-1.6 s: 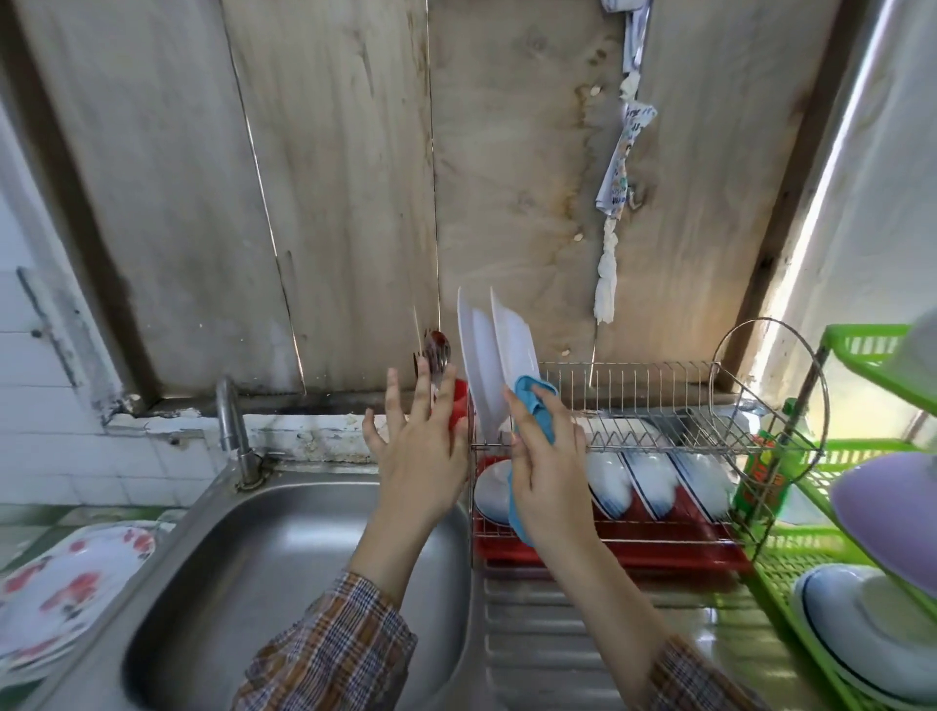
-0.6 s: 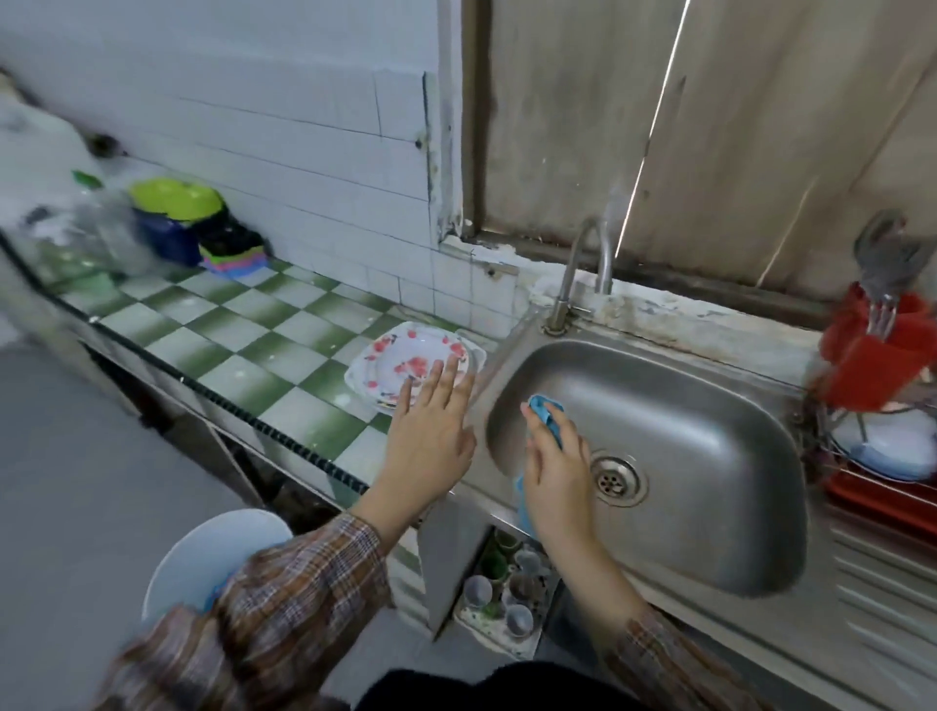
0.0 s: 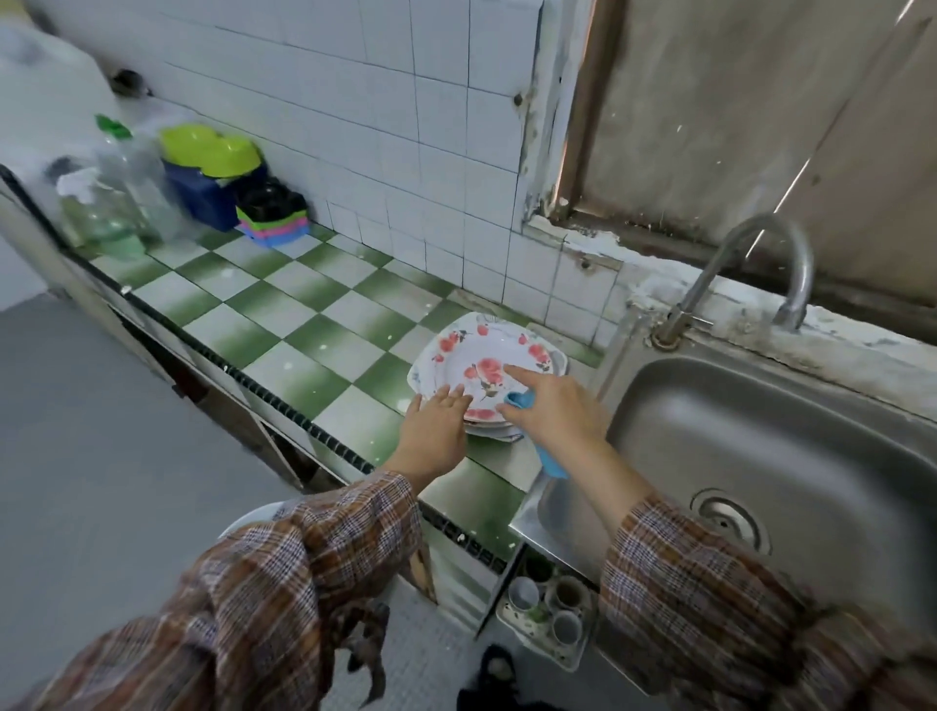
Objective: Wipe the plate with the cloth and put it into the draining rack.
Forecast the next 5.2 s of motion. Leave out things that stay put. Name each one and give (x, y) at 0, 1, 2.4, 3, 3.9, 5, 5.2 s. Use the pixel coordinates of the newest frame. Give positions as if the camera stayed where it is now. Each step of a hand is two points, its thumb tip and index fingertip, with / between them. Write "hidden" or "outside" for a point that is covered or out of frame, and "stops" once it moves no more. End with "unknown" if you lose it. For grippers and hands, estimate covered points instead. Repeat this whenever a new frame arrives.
blue cloth: (530, 418) (575, 417) (560, 379) (522, 214) (518, 192) (546, 199) (561, 146)
white deep plate with large red roses: (488, 372) (482, 371) (494, 365) (504, 243) (456, 188) (459, 137) (487, 183)
left hand: (457, 423)/(469, 386) (478, 413)/(484, 413) (493, 357)/(508, 331) (457, 201)/(459, 165) (371, 148)/(356, 113) (345, 88)/(334, 50) (406, 102)/(418, 57)
right hand: (500, 399)/(509, 364) (518, 413)/(514, 406) (524, 343)/(536, 328) (536, 150)/(539, 136) (518, 146)/(519, 109) (563, 149)/(571, 117) (571, 76)/(562, 46)

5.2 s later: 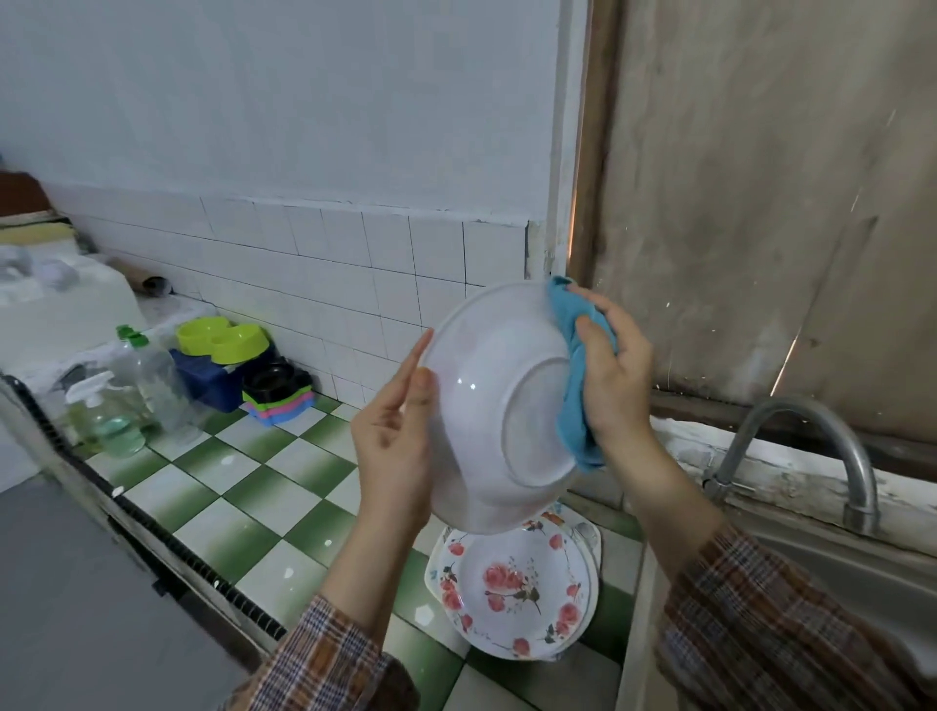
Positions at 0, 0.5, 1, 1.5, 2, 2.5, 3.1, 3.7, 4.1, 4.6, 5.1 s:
blue cloth: (578, 374) (516, 445) (481, 411) (528, 436) (585, 438) (454, 475) (573, 444) (466, 428) (539, 469) (579, 400) (581, 427)
white deep plate with large red roses: (505, 406) (454, 365) (497, 437) (472, 422) (497, 431) (462, 439) (480, 432) (486, 443) (458, 388) (460, 380) (441, 441)
left hand: (426, 369)/(438, 335) (337, 366)/(319, 332) (413, 401)/(419, 371) (374, 399)/(365, 365) (405, 407)/(404, 374) (378, 434)/(372, 403) (388, 403)/(386, 367) (419, 408)/(418, 363) (338, 383)/(329, 346) (333, 412)/(351, 405) (351, 430)/(355, 395)
right hand: (579, 317)/(564, 290) (514, 444)/(514, 395) (470, 382)/(456, 345) (531, 397)/(531, 339) (596, 373)/(575, 365) (453, 474)/(433, 443) (579, 384)/(560, 381) (467, 415)/(449, 374) (543, 451)/(547, 400) (593, 338)/(584, 357) (543, 367)/(524, 386)

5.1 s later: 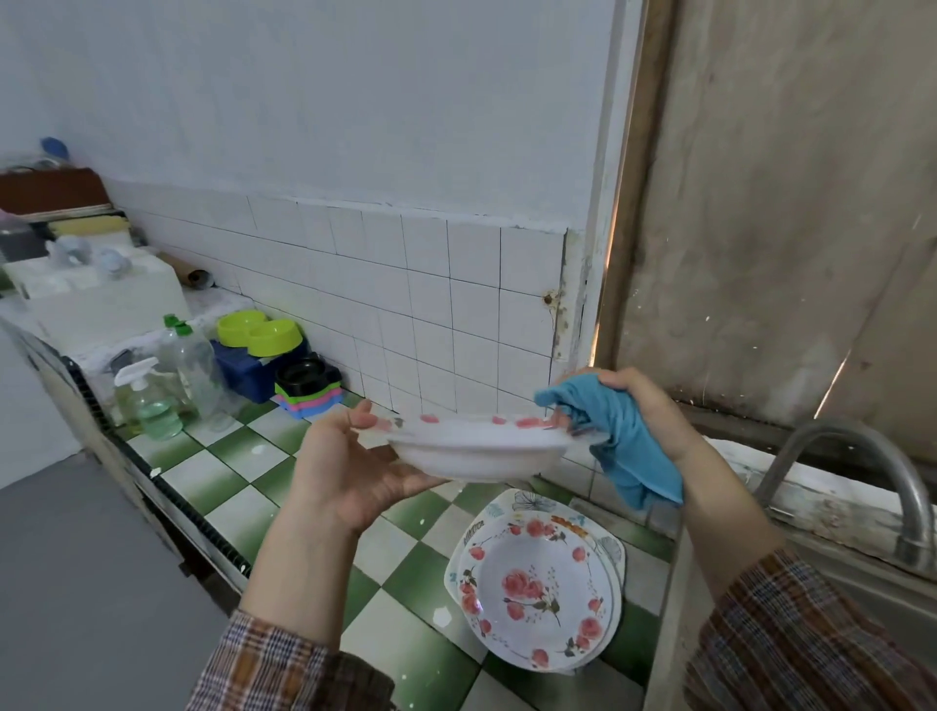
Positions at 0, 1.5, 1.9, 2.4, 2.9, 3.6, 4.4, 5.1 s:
blue cloth: (618, 437) (502, 437) (477, 429) (484, 507) (483, 406) (526, 403) (444, 497) (516, 386)
white deep plate with large red roses: (476, 443) (475, 450) (556, 466) (493, 440) (529, 464) (501, 442) (483, 430) (479, 449)
left hand: (389, 426)/(393, 392) (404, 408)/(409, 357) (464, 408)/(470, 373) (399, 382)/(404, 346) (469, 401)/(467, 359) (449, 377)/(459, 341) (398, 385)/(396, 353) (423, 392)/(420, 352)
right hand: (582, 375)/(560, 393) (488, 443)/(500, 376) (468, 400)/(491, 332) (456, 479)/(457, 416) (483, 371)/(518, 313) (531, 351)/(578, 309) (414, 483)/(412, 407) (520, 332)/(540, 286)

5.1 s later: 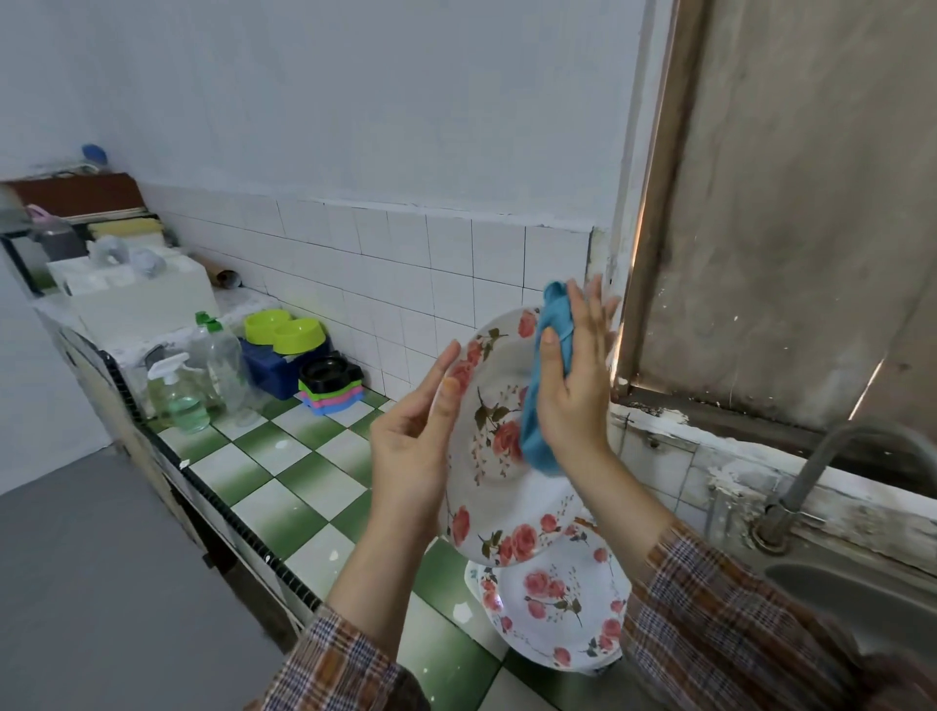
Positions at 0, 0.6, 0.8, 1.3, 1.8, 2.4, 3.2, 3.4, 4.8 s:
blue cloth: (546, 378) (541, 398) (518, 380) (562, 467) outside outside hidden hidden hidden
white deep plate with large red roses: (512, 437) (477, 411) (524, 441) (491, 463) (571, 508) outside hidden hidden outside
left hand: (459, 379)/(455, 341) (399, 370)/(396, 339) (451, 389)/(455, 356) (397, 421)/(393, 392) (461, 467)/(460, 442) outside/(820, 680) unknown
right hand: (551, 324)/(571, 279) (533, 393)/(548, 343) (515, 352)/(554, 299) (548, 459)/(568, 427) (651, 546)/(675, 503) outside unknown

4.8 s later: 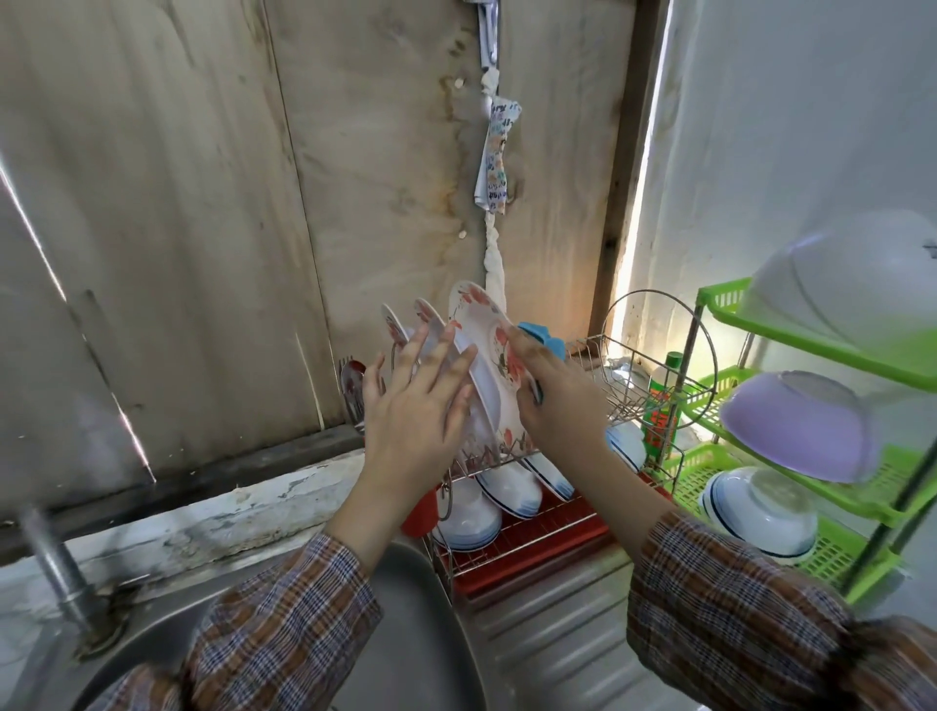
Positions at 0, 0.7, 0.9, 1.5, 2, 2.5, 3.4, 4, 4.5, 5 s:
blue cloth: (542, 349) (534, 413) (539, 417) outside outside outside outside outside outside outside
left hand: (462, 382)/(467, 350) (455, 406)/(460, 364) (440, 434)/(446, 379) outside/(304, 649) outside outside outside outside outside outside
right hand: (528, 385)/(512, 321) (503, 401)/(498, 352) (502, 424)/(519, 358) outside/(454, 687) outside outside outside outside outside outside

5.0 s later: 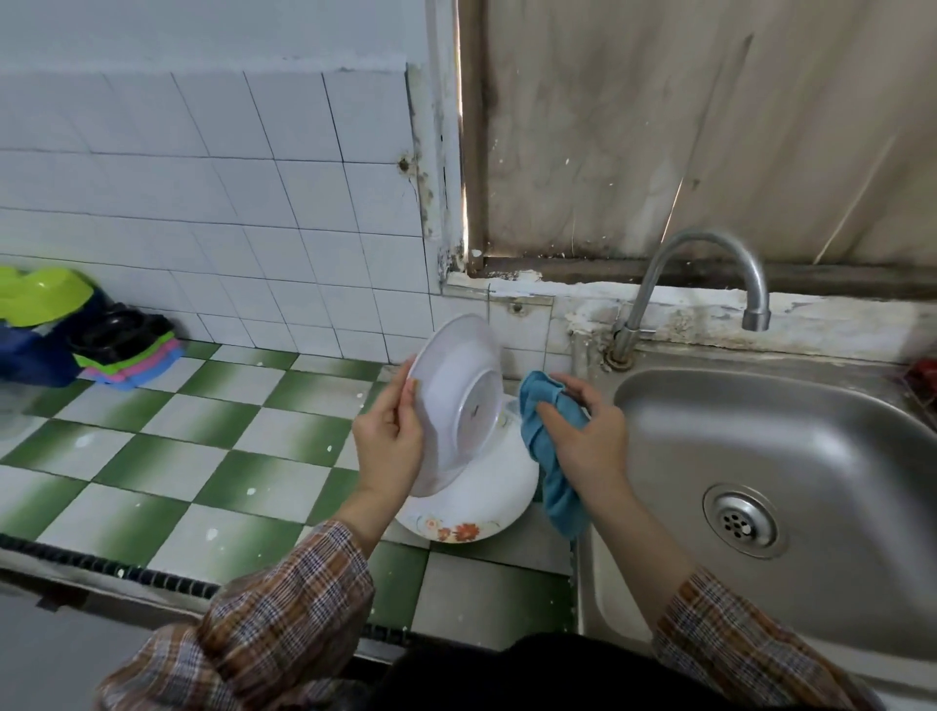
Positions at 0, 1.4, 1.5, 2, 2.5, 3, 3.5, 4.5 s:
blue cloth: (552, 452) outside outside outside (864, 370) outside (869, 289) (846, 280)
white plate with small red roses: (454, 405) (804, 332) (807, 361) (863, 363) (814, 264) (809, 313) (810, 321) (843, 316)
left hand: (410, 382)/(407, 354) (739, 311)/(796, 285) (766, 320)/(792, 294) (836, 301)/(881, 251) (739, 238)/(769, 192) (760, 230)/(747, 185) (757, 246)/(774, 209) (788, 246)/(818, 197)
right hand: (542, 398)/(550, 374) outside outside outside (872, 369)/(856, 309) outside (885, 297)/(864, 236) (853, 289)/(820, 236)

